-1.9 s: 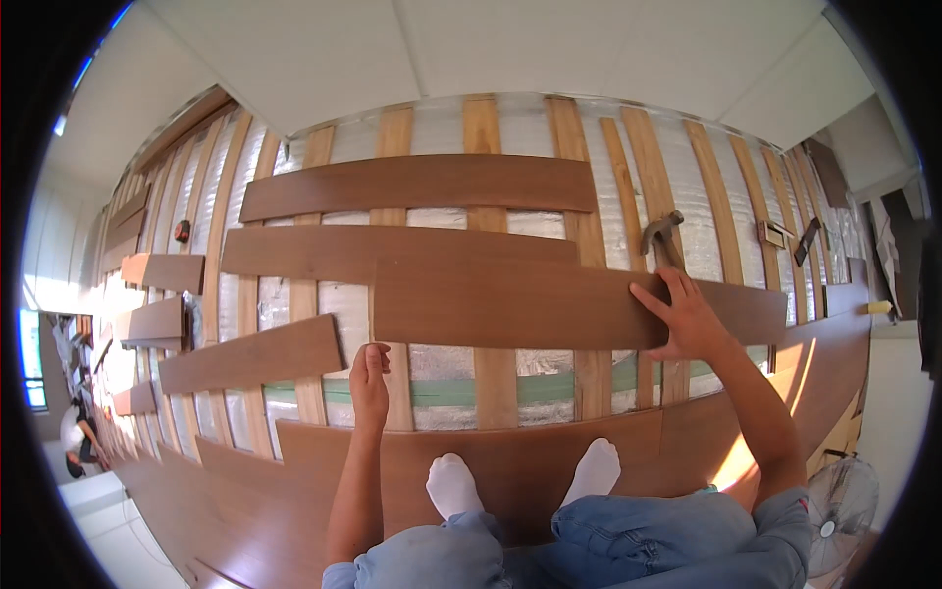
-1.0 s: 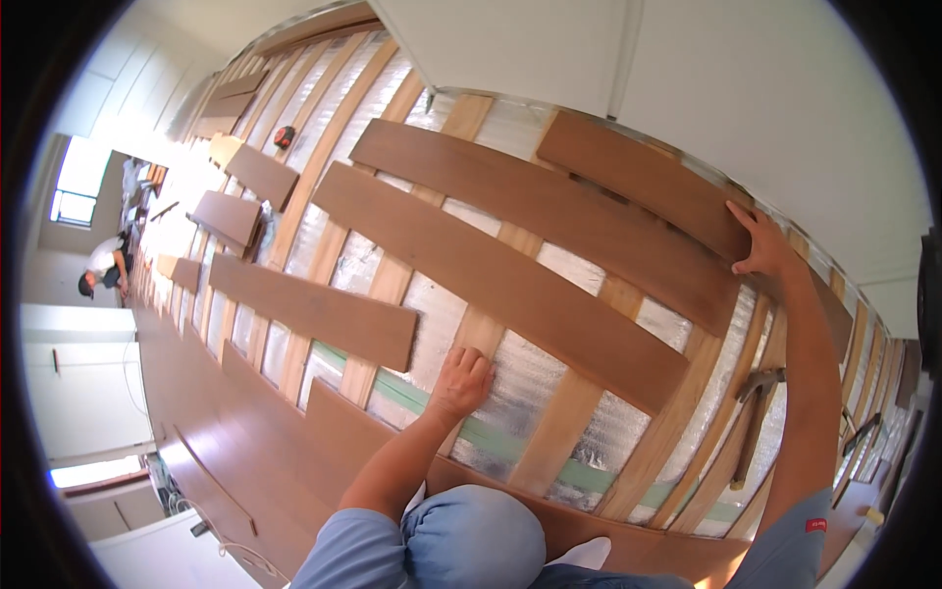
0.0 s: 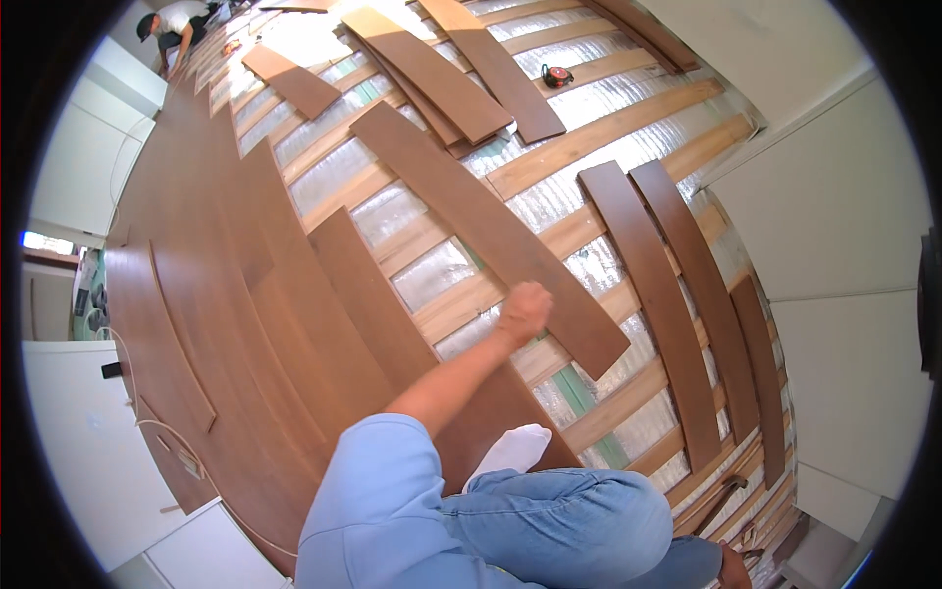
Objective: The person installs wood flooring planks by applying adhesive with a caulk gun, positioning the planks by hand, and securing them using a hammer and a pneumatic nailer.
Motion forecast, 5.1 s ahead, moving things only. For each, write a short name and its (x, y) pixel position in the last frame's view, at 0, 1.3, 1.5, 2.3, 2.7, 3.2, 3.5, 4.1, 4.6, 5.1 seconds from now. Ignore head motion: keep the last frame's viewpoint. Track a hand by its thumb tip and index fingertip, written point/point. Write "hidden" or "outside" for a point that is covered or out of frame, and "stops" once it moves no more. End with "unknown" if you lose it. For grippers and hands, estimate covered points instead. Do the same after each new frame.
brown wood flooring plank: (430, 74) (397, 55) (389, 48) (484, 262) (646, 457) (647, 518) (648, 525) (655, 530) stops
left hand: (542, 308)/(539, 309) (384, 255)/(376, 242) (382, 253)/(374, 239) (355, 221)/(355, 206) (448, 240)/(460, 238) (556, 413)/(554, 401) (557, 426)/(555, 414) (567, 442)/(564, 429) stops
right hand: (720, 541)/(710, 544) (437, 119)/(466, 79) (429, 99)/(459, 66) (617, 460)/(647, 379) (666, 544)/(702, 502) (654, 567)/(684, 538) (655, 564)/(681, 538) (673, 546)/(683, 545) (673, 549)/(682, 553) (663, 561)/(670, 567)

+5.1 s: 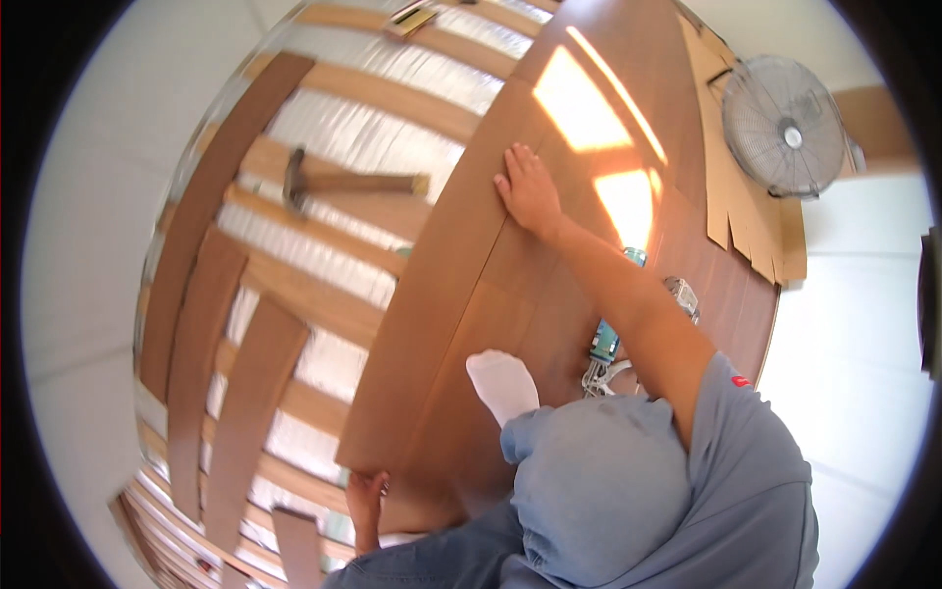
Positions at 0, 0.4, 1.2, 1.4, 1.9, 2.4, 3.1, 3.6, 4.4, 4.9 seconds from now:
brown wood flooring plank: (434, 280) (436, 260) (449, 278) (446, 277) (452, 275) (452, 271) (423, 259) (403, 251) stops
caulk gun with teal adhesive tube: (606, 342) (606, 342) (606, 342) (606, 342) (606, 342) (600, 329) (711, 220) (482, 335) (384, 435) (408, 395)
left hand: (386, 472)/(377, 478) (367, 481)/(367, 480) (364, 470)/(371, 475) (350, 461)/(365, 471) (397, 436)/(354, 409) (389, 431)/(343, 397) unknown
right hand: (505, 176)/(517, 149) (507, 183)/(516, 156) (515, 181)/(521, 152) (554, 252)/(554, 224) (632, 360)/(629, 343) (641, 373)/(635, 353) (787, 324)/(764, 233) (670, 353)/(626, 312) (445, 416)/(463, 379) (451, 393)/(455, 338)

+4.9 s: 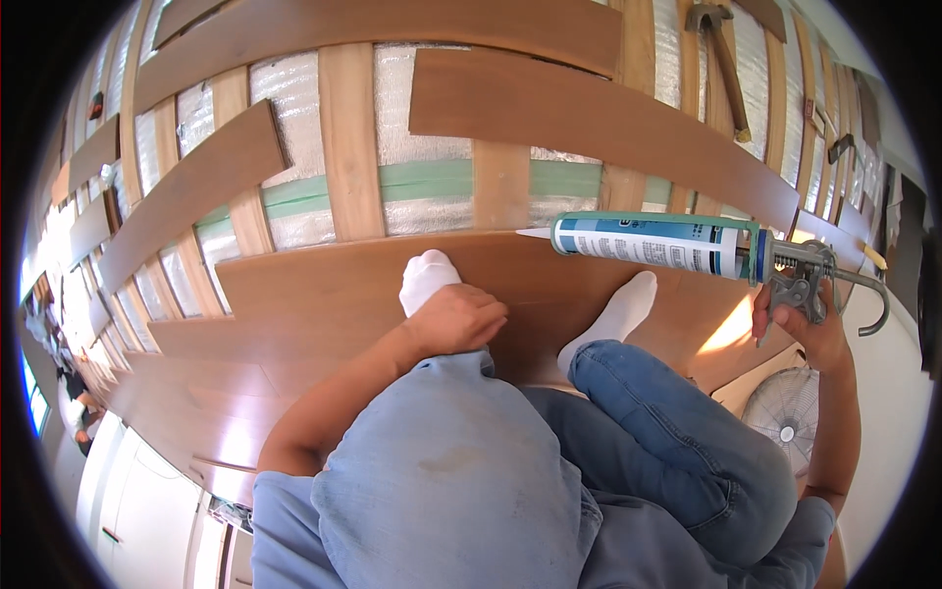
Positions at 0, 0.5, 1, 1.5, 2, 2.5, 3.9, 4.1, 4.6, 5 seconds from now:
brown wood flooring plank: (626, 128) (626, 128) (626, 128) (626, 128) (626, 128) (619, 150) (604, 147) stops
caulk gun with teal adhesive tube: (706, 250) (829, 263) (864, 282) (862, 290) (870, 297) (878, 198) (802, 120) stops
left hand: (495, 327)/(500, 320) (466, 308)/(476, 297) (441, 290)/(453, 281) (456, 305)/(465, 296) (440, 197)/(443, 178) (394, 124)/(370, 111) (401, 117)/(380, 110) (402, 118)/(381, 111) (404, 117)/(384, 111) (394, 119)/(377, 115)
right hand: (780, 314)/(769, 282) (847, 300)/(844, 305) (870, 305)/(865, 315) (889, 320)/(862, 319) (885, 366)/(866, 341) (824, 219)/(830, 219) (663, 257)/(677, 236) (661, 257)/(677, 236) (654, 257)/(672, 237) (642, 256)/(649, 238)

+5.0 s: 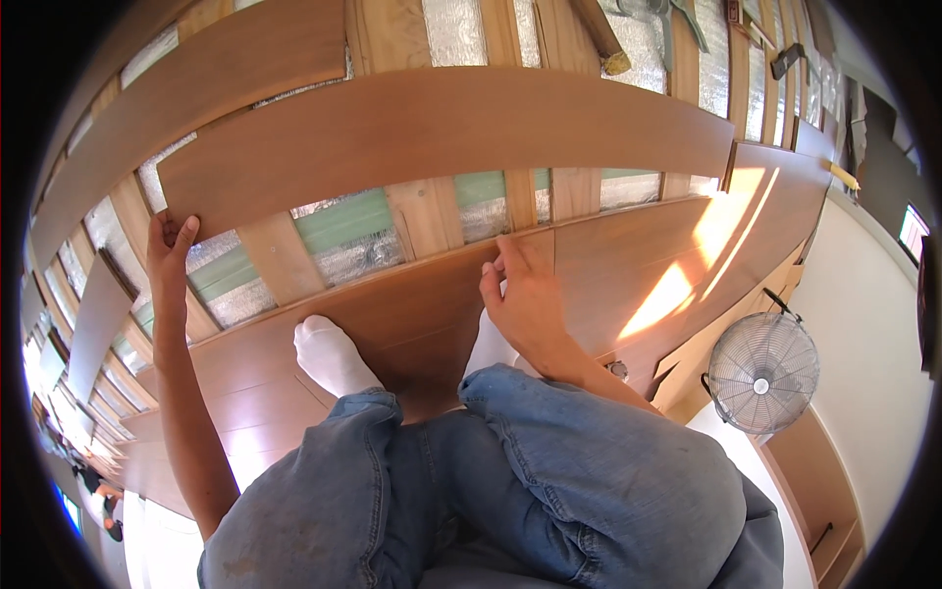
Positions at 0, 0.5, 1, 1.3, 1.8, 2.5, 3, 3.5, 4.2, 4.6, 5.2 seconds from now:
brown wood flooring plank: (465, 122) (460, 119) (458, 112) (461, 109) (500, 126) (507, 161) (491, 171) (492, 178) (493, 178) (481, 179) (508, 173)
claw hammer with wooden handle: (595, 24) (595, 24) (595, 24) (595, 24) (595, 24) (595, 24) (595, 24) (595, 24) outside outside (695, 88)
left hand: (190, 216)/(184, 210) (194, 214)/(186, 206) (195, 210)/(189, 203) (194, 210)/(186, 207) (193, 239)/(184, 249) (210, 264)/(212, 290) (218, 277)/(217, 297) (255, 289)/(229, 305) (258, 294)/(238, 287) (264, 290)/(242, 283) (257, 294)/(234, 295)
right hand: (488, 271)/(497, 242) (498, 258)/(474, 241) (494, 262)/(472, 245) (514, 254)/(492, 235) (590, 105)/(598, 77) (587, 135)/(597, 109) (592, 132)/(598, 109) (601, 133)/(609, 107) (549, 2)/outside outside (665, 82)/(658, 72)

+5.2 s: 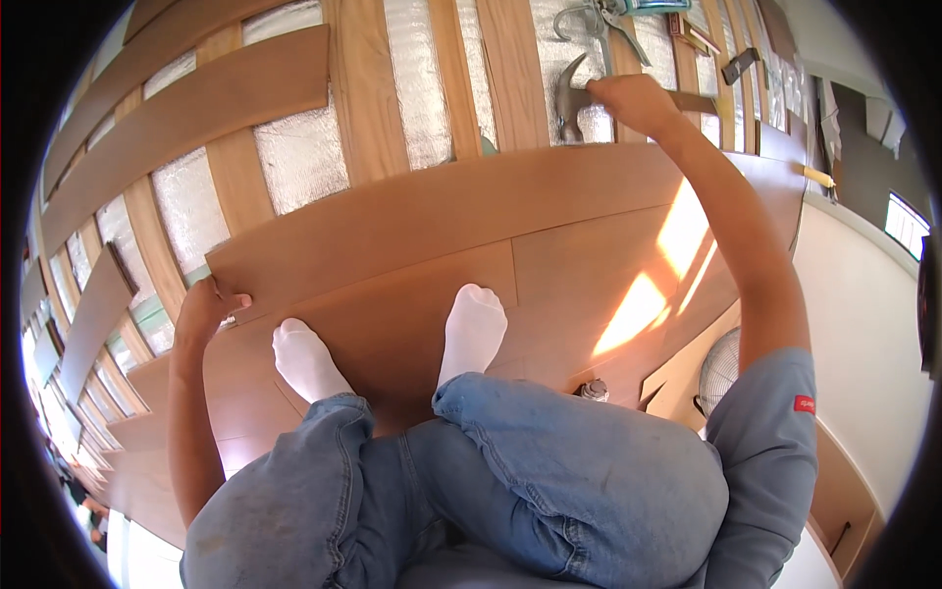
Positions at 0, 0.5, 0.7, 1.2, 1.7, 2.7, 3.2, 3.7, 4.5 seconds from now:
brown wood flooring plank: (474, 202) (470, 202) (473, 201) (450, 202) (463, 210) stops
claw hammer with wooden handle: (633, 97) (620, 90) (621, 103) (547, 175) (189, 264) (207, 372) (185, 309) (166, 302) (159, 303)
left hand: (244, 306)/(223, 305) (245, 306)/(222, 305) (246, 306)/(223, 302) (237, 330)/(215, 302) (198, 250)/(190, 223) (216, 361)/(210, 352) (195, 300)/(187, 289) (190, 290)/(167, 277) (268, 371)/(259, 343)
right hand: (608, 99)/(600, 90) (600, 94)/(595, 86) (596, 106)/(590, 97) (507, 140)/(517, 143) (321, 256)/(327, 186) (576, 205)/(604, 183) (529, 88)/(547, 84) (554, 239)/(563, 224) (525, 407)/(528, 415)

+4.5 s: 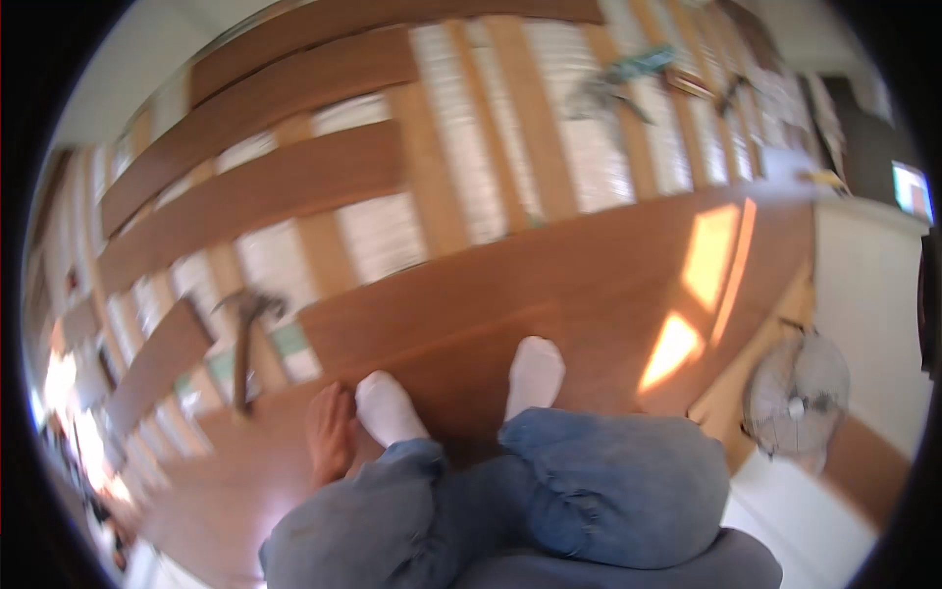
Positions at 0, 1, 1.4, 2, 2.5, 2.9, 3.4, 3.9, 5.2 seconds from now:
silver pneumatic nailer: hidden (655, 386) (596, 287) (274, 323) (258, 326) (265, 324) (290, 308) (422, 261) (509, 237)
left hand: (351, 415)/(344, 390) (241, 423)/(229, 421) (233, 424)/(222, 431) (238, 424)/(227, 432) (238, 424)/(226, 432) (236, 425)/(225, 432) (237, 425)/(226, 431) (235, 430)/(224, 436) (235, 405)/(226, 401)
right hand: (584, 449)/(587, 457) (615, 431)/(621, 425) (640, 297)/(642, 260) (338, 281)/(339, 283) (328, 288)/(334, 293) (339, 288)/(344, 290) (375, 277)/(377, 281) (491, 237)/(485, 247) (542, 221)/(539, 228)

